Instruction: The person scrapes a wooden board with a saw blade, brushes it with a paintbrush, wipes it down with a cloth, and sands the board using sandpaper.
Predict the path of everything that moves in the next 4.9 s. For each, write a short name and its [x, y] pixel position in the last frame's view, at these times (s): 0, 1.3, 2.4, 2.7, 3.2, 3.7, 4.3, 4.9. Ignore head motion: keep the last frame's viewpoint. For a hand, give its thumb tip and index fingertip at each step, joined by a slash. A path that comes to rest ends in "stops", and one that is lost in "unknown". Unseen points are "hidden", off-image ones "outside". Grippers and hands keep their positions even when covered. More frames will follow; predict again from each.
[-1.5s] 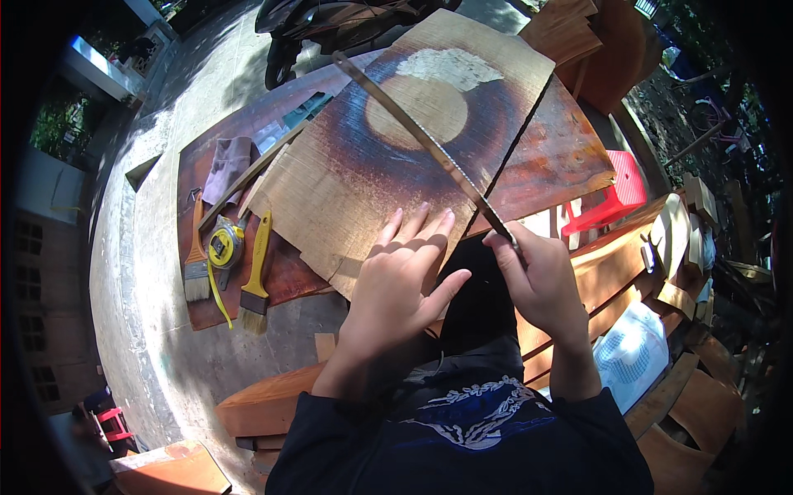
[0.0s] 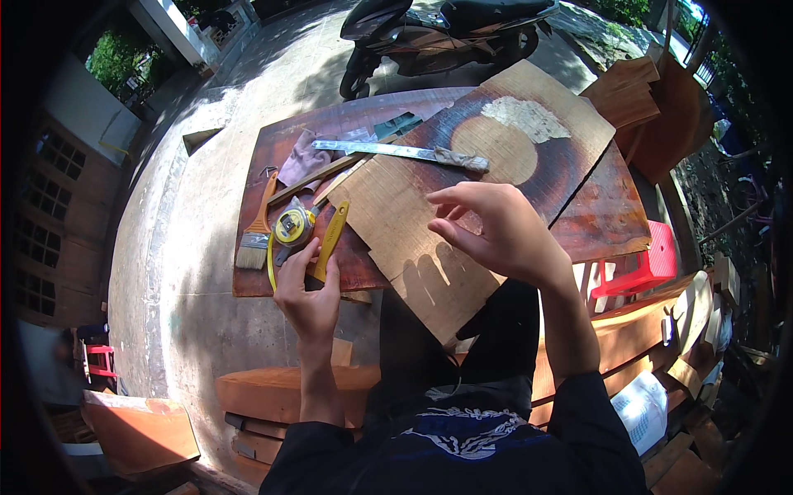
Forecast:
yellow-handled paintbrush: [325, 254] [575, 182] [556, 149] [566, 100] [599, 91] [608, 89] [609, 166] [662, 188]
left hand: [331, 261]/[313, 238] [458, 277]/[447, 234] [456, 275]/[448, 237] [458, 273]/[452, 236] [462, 274]/[458, 239] [456, 276]/[452, 242] [455, 277]/[451, 241] [448, 277]/[448, 241]
right hand: [434, 228]/[432, 199] [584, 151]/[583, 159] [556, 147]/[556, 146] [559, 95]/[563, 90] [594, 80]/[604, 73] [619, 80]/[627, 77] [616, 144]/[618, 151] [657, 174]/[661, 177]

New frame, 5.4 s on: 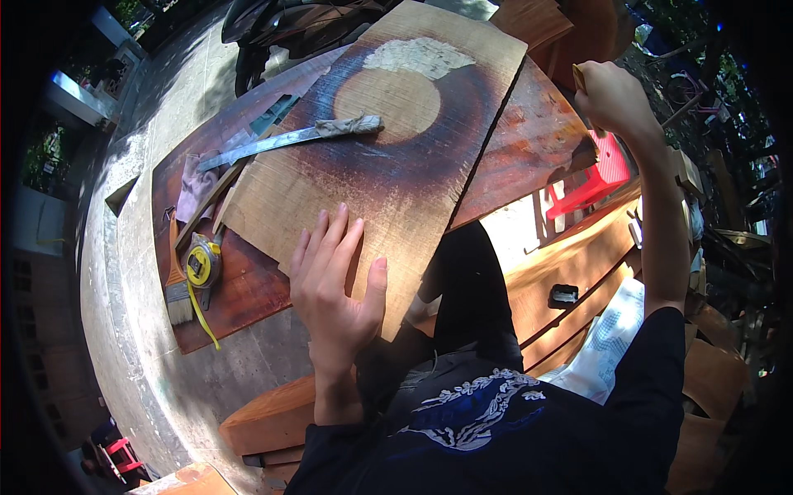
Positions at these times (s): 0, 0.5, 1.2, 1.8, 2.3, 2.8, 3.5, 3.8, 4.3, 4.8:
yellow-handled paintbrush: [587, 99] [596, 115] [571, 53] [569, 45] [538, 14] [449, 3] outside outside [491, 15] [449, 119]
right hand: [559, 95]/[566, 94] [592, 104]/[600, 106] [549, 45]/[554, 48] [553, 37]/[559, 41] [526, 6]/[538, 12] outside outside outside [466, 3]/[476, 9] [444, 111]/[458, 105]

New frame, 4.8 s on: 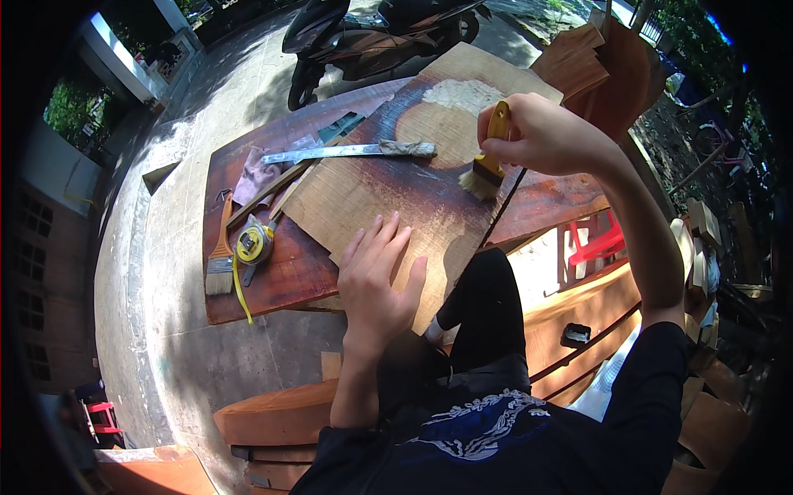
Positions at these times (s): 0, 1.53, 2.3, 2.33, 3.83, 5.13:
yellow-handled paintbrush: [491, 153] [473, 156] [571, 181] [585, 178] [599, 161] [583, 95]
left hand: [418, 259]/[408, 231] [415, 262]/[408, 232] [407, 308]/[422, 293] [408, 307]/[422, 291] [409, 302]/[423, 290] [411, 304]/[427, 295]
right hand: [488, 147]/[499, 143] [476, 136]/[489, 136] [587, 177]/[580, 178] [587, 179]/[581, 180] [588, 155]/[589, 162] [583, 81]/[591, 89]

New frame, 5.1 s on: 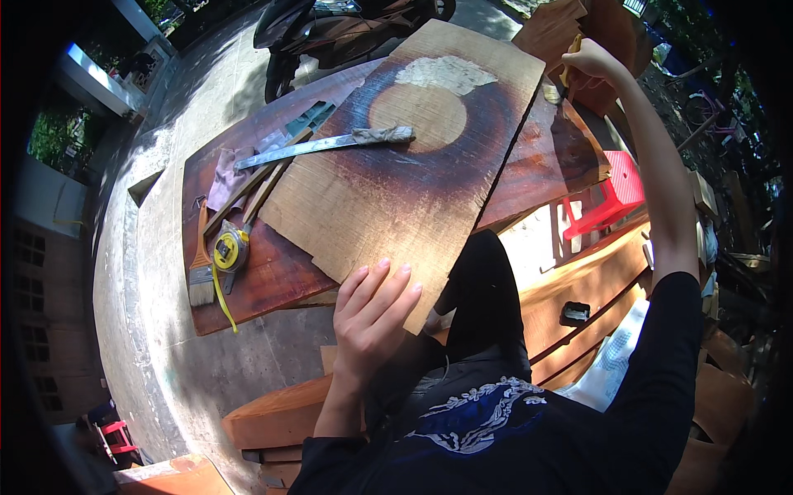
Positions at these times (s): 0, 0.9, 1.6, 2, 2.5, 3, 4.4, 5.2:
metal saw blade with wrapped handle: [325, 144] [325, 144] [309, 125] [295, 131] [286, 140] stops
yellow-handled paintbrush: [569, 64] [407, 21] [449, 2] [392, 42] [333, 97] [402, 48] [476, 79] [473, 92]
left hand: [399, 298]/[415, 288] [407, 304]/[395, 275] [295, 133]/[281, 132] [283, 144]/[269, 135] [354, 276]/[340, 250] [353, 295]/[340, 258] [349, 291]/[340, 254] [349, 287]/[339, 248]
right hand: [568, 50]/[577, 58] [429, 9]/[436, 12] [446, 2]/[452, 10] [359, 59]/[366, 53] [318, 85]/[328, 81] [400, 23]/[410, 26] [476, 67]/[480, 67] [471, 96]/[477, 96]

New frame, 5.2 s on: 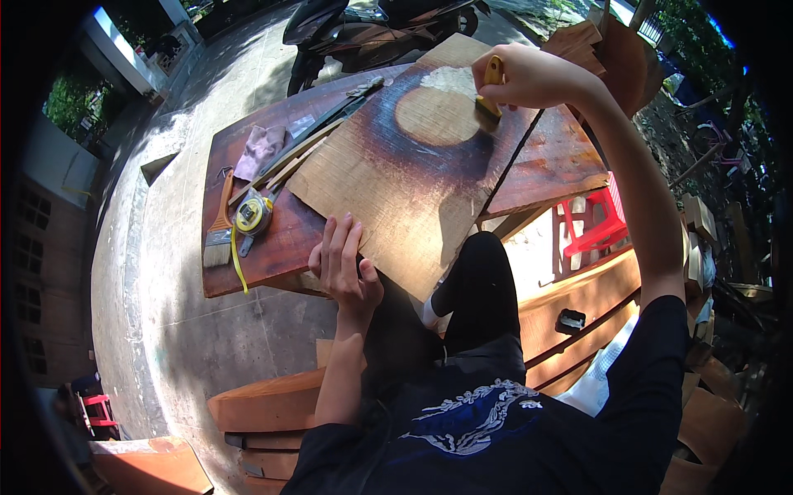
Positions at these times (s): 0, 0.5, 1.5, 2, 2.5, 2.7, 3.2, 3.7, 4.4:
yellow-handled paintbrush: [489, 97] [456, 162] [474, 76] [506, 45] [522, 45] [477, 32] [465, 28] [441, 35] [446, 58]
right hand: [487, 100]/[492, 100] [457, 170]/[453, 162] [478, 63]/[480, 60] [520, 32]/[520, 32] [531, 28]/[535, 26] [496, 22]/[497, 29] [471, 20]/[466, 23] [429, 31]/[435, 36] [440, 71]/[448, 68]

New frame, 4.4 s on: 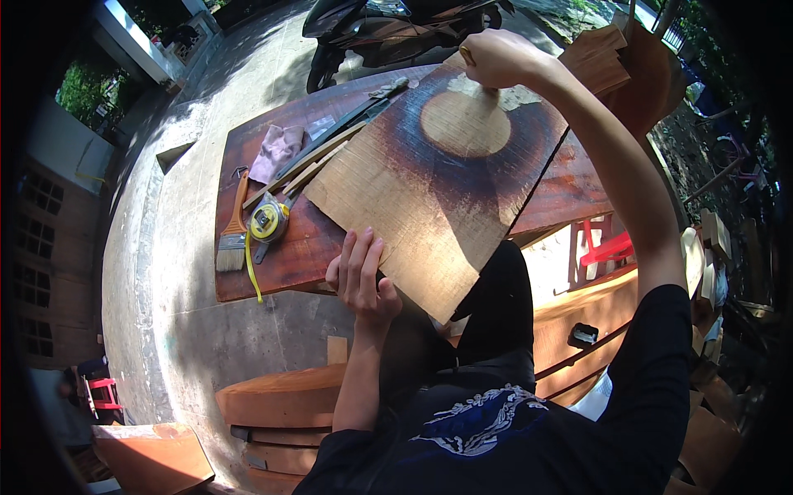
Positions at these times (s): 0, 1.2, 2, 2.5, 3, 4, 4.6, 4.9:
yellow-handled paintbrush: [472, 62] [556, 219] [569, 200] [558, 146] [420, 227] [242, 174] [244, 186] [244, 186]
pale purple sandpaper piece: [276, 153] [276, 153] [276, 153] [276, 153] [276, 153] [276, 153] [269, 125] [339, 123]
right hand: [466, 76]/[473, 72] [572, 210]/[565, 202] [583, 189]/[577, 186] [552, 155]/[547, 153] [431, 244]/[416, 210] [448, 224]/[439, 201] [448, 222]/[439, 200] [462, 215]/[448, 184]

